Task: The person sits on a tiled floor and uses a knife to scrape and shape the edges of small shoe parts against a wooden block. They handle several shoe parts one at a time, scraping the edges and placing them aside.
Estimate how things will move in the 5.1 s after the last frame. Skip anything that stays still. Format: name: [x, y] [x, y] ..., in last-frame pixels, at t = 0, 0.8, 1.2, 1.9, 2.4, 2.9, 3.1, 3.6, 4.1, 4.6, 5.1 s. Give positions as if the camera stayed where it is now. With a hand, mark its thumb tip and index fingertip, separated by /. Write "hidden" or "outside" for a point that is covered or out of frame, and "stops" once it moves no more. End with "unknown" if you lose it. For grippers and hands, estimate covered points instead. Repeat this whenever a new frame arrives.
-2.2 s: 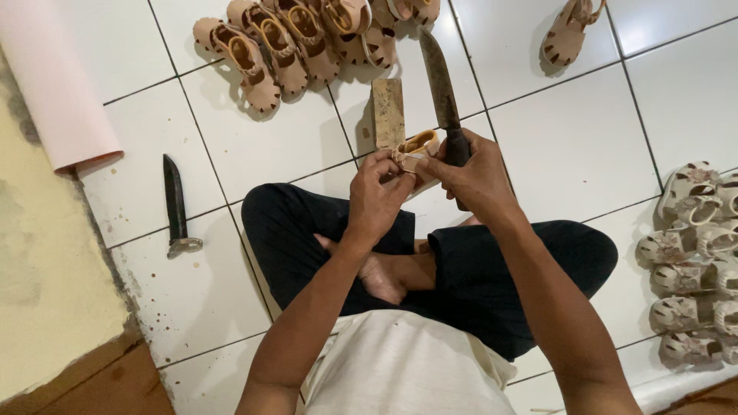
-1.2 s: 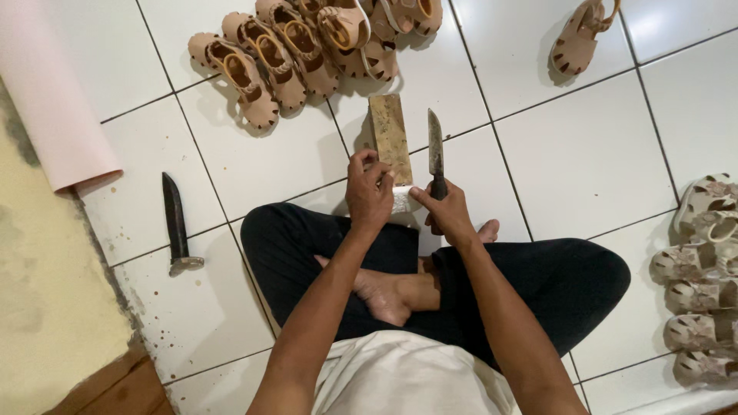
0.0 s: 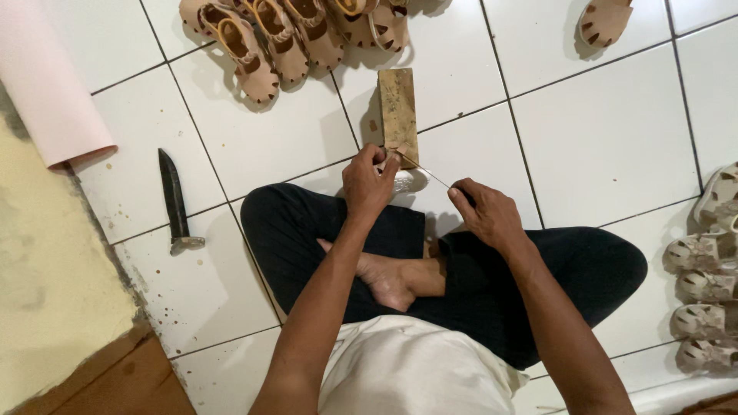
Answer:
steel knife with dark handle: [441, 182] [440, 176] [442, 173] [440, 171] [441, 167] [440, 167] [438, 165] [444, 165] [438, 159] [447, 164] [436, 154]
left hand: [397, 157]/[381, 160] [396, 165]/[383, 164] [395, 163]/[383, 163] [396, 163]/[384, 161] [398, 162]/[385, 160] [398, 162]/[385, 161] [399, 161]/[386, 160] [399, 162]/[386, 160] [400, 161]/[386, 160] [409, 154]/[397, 158] [408, 155]/[395, 157]
right hand: [451, 192]/[454, 192] [451, 193]/[461, 178] [452, 189]/[461, 173] [451, 189]/[459, 171] [454, 185]/[462, 167] [452, 185]/[461, 168] [451, 183]/[460, 166] [456, 183]/[466, 165] [446, 173]/[454, 156] [457, 180]/[465, 162] [448, 173]/[459, 155]

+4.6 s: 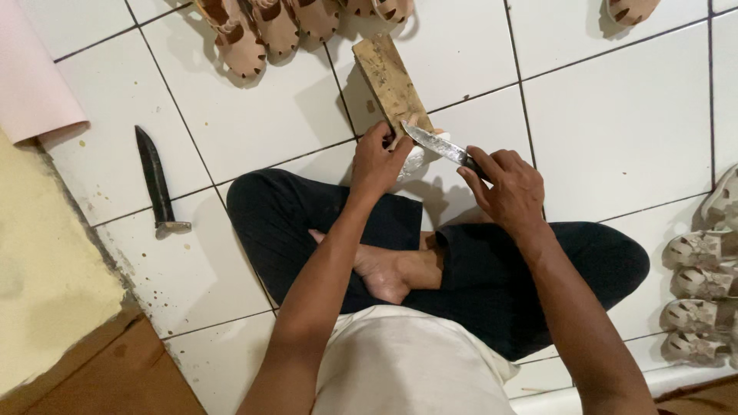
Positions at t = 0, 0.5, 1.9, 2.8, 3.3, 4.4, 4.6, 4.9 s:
steel knife with dark handle: [450, 151] [438, 140] [449, 134] [452, 141] [451, 135] [480, 161] [465, 172] [522, 135]
small tan sandal: [408, 158] [410, 155] [412, 149] [407, 153] [407, 149] [409, 214] [399, 201] [453, 164]
left hand: [409, 138]/[396, 141] [408, 138]/[394, 139] [405, 132]/[391, 134] [407, 132]/[394, 134] [407, 121]/[394, 132] [418, 254]/[392, 189] [417, 237]/[385, 184] [431, 219]/[407, 164]
right hand: [460, 168]/[469, 149] [451, 161]/[463, 142] [467, 149]/[466, 151] [463, 157]/[471, 148] [463, 147]/[469, 143] [447, 194]/[452, 199] [431, 206]/[433, 202] [486, 158]/[484, 167]

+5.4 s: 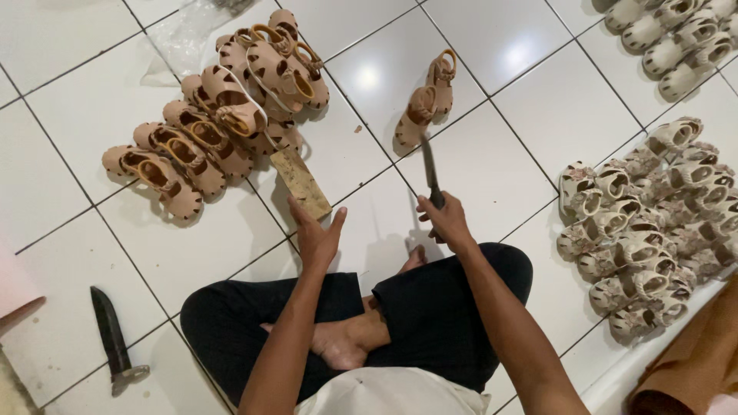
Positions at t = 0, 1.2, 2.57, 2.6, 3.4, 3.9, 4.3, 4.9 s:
steel knife with dark handle: [431, 176] [447, 68] [375, 158] [373, 158] [365, 176] [356, 225] [369, 196] [364, 198]
wooden block: [300, 183] [324, 183] [320, 171] stops
small tan sandal: [415, 119] [477, 90] [471, 118] stops
small tan sandal: [280, 75] [280, 75] [315, 224] [314, 225] [331, 220] [341, 244] [346, 233] [340, 227]
left hand: [343, 210]/[286, 199] [345, 219]/[304, 188] [288, 244]/[300, 210] [291, 246]/[302, 211] [338, 237]/[331, 233] [337, 241]/[333, 236] [336, 212]/[330, 212] [332, 213]/[313, 206]
right hand: [419, 195]/[425, 202] [444, 91]/[457, 78] [352, 210]/[374, 202] [351, 212]/[373, 203] [341, 225]/[363, 217] [356, 260]/[356, 226] [354, 222]/[371, 221] [358, 219]/[375, 217]

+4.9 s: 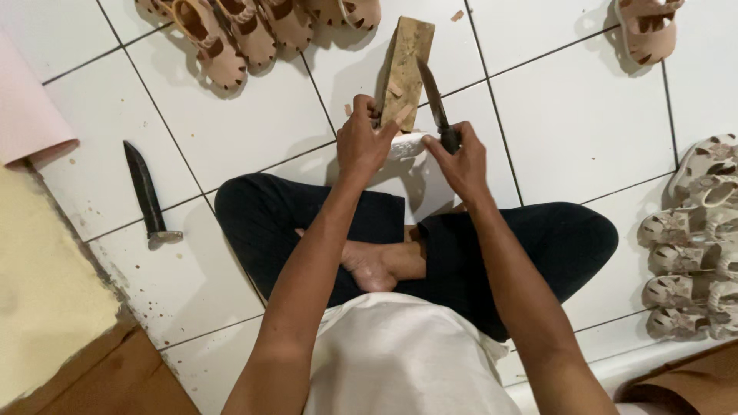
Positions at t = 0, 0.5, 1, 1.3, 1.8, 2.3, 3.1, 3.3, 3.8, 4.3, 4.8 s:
steel knife with dark handle: [439, 113] [439, 145] [437, 148] [436, 144] [432, 138] [434, 137] [432, 132] [436, 135] [434, 134] [422, 123] [422, 116]
right hand: [425, 138]/[444, 140] [452, 160]/[456, 159] [448, 164]/[454, 157] [450, 165]/[460, 152] [446, 158]/[456, 143] [447, 157]/[456, 140] [444, 152]/[453, 136] [448, 156]/[457, 137] [445, 155]/[455, 135] [437, 144]/[445, 124] [432, 135]/[441, 114]

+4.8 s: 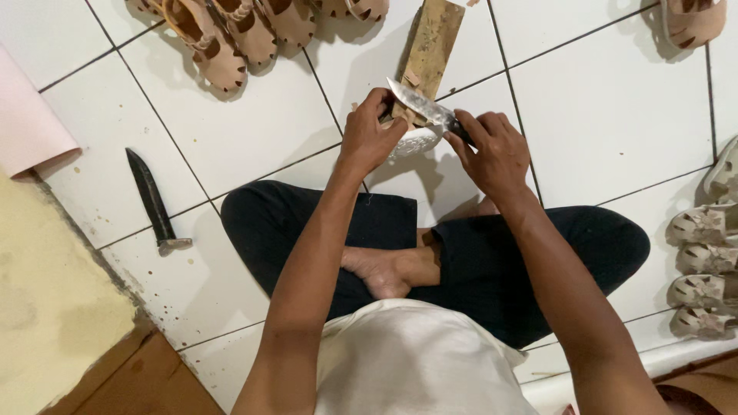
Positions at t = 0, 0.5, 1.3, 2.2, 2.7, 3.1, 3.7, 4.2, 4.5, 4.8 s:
steel knife with dark handle: [436, 113] [452, 148] [448, 134] [444, 126] [443, 123] [429, 108] [430, 106] [428, 104] [428, 100] [461, 132]
right hand: [446, 133]/[457, 111] [466, 169]/[481, 156] [462, 155]/[475, 140] [454, 148]/[469, 132] [452, 145]/[467, 129] [441, 126]/[454, 115] [449, 123]/[457, 122] [444, 119]/[451, 119] [448, 120]/[457, 125] [474, 150]/[480, 150]

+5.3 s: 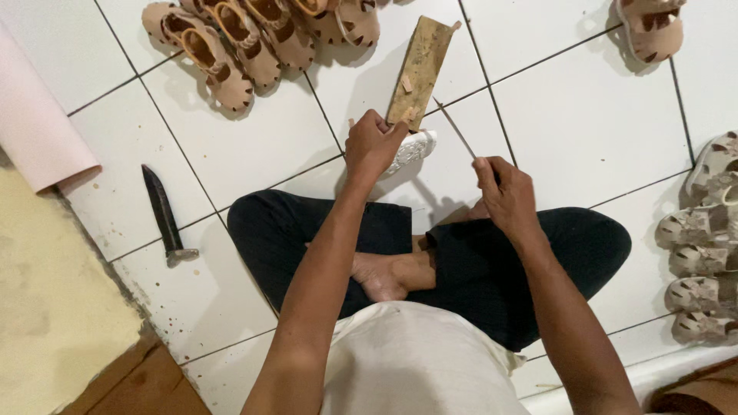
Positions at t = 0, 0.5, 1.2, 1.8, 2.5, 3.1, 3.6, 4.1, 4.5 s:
steel knife with dark handle: [466, 145] [454, 152] [465, 167] [642, 65] [550, 99] [451, 118] [487, 139] [477, 128] [492, 131]
small tan sandal: [408, 149] [411, 191] [417, 176] [558, 25] outside stops
small tan sandal: [316, 5] [316, 5] [316, 5] [316, 5] outside [424, 183] [421, 243] [430, 295] [434, 272]
left hand: [403, 126]/[384, 135] [401, 194]/[376, 171] [429, 207]/[406, 161] [417, 182]/[409, 157] outside [391, 109]/[408, 111] [434, 222]/[408, 168] [419, 242]/[411, 191] [427, 220]/[425, 203]
right hand: [476, 161]/[475, 167] [435, 173]/[438, 179] [439, 192]/[438, 193] [593, 78]/[590, 94] [524, 122]/[527, 131] [404, 176]/[429, 144] [447, 175]/[451, 173] [440, 194]/[461, 176] [437, 184]/[466, 176]

